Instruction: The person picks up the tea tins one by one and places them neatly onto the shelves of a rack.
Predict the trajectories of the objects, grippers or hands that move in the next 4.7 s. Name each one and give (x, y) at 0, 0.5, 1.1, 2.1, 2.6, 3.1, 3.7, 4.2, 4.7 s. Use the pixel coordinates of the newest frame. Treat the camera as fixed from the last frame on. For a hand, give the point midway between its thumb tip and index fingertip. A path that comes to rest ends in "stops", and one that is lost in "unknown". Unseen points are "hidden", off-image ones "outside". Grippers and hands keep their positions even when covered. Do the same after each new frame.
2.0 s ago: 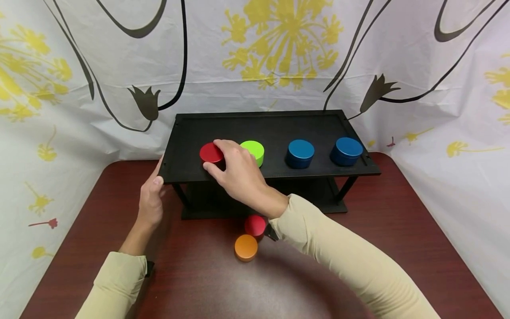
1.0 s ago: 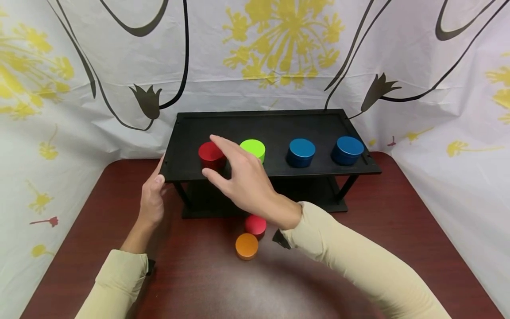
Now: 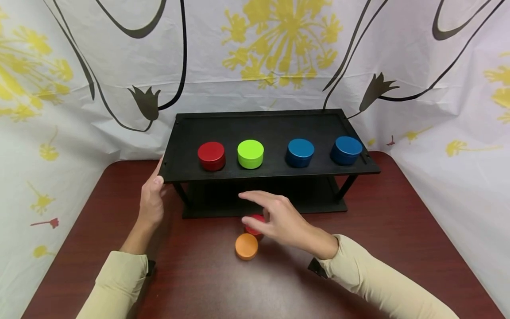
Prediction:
red round tea tin: (255, 226) (255, 226) (255, 226) (256, 226) (255, 219) (245, 218) (235, 207) (214, 188) (199, 155)
right hand: (245, 209) (258, 214) (260, 223) (257, 224) (256, 218) (247, 217) (237, 206) (217, 187) (202, 153)

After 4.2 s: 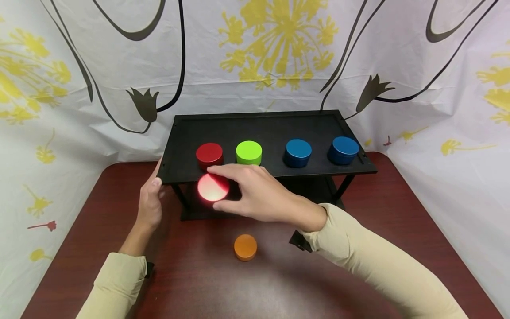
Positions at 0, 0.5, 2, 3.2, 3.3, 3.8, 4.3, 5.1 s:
red round tea tin: (213, 188) (199, 155) (211, 126) (212, 129) (213, 129) (215, 133) stops
right hand: (215, 188) (201, 154) (212, 125) (215, 125) (216, 126) (217, 130) (221, 131) (224, 124)

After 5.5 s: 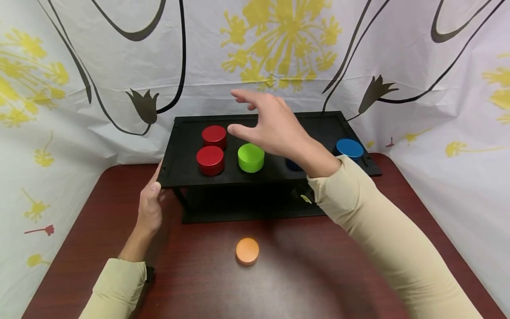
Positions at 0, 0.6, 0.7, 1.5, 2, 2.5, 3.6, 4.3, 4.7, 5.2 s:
orange round tea tin: (247, 252) (247, 252) (247, 252) (247, 252) (247, 252) (247, 252) (248, 240) (248, 195) (250, 163) (256, 134)
right hand: (234, 111) (259, 132) (264, 141) (262, 214) (256, 239) (253, 245) (252, 240) (252, 194) (255, 162) (259, 133)

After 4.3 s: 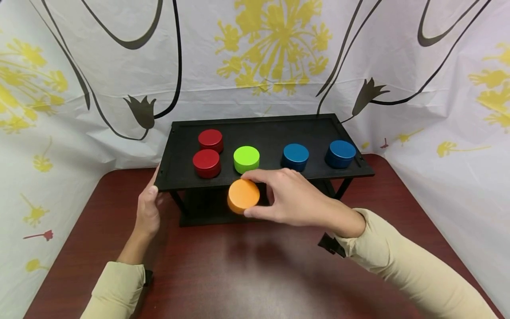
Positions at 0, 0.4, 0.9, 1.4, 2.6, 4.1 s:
orange round tea tin: (243, 197) (244, 165) (250, 136) (246, 128) (244, 133) (245, 136)
right hand: (247, 196) (249, 164) (253, 136) (249, 128) (250, 138) (251, 137)

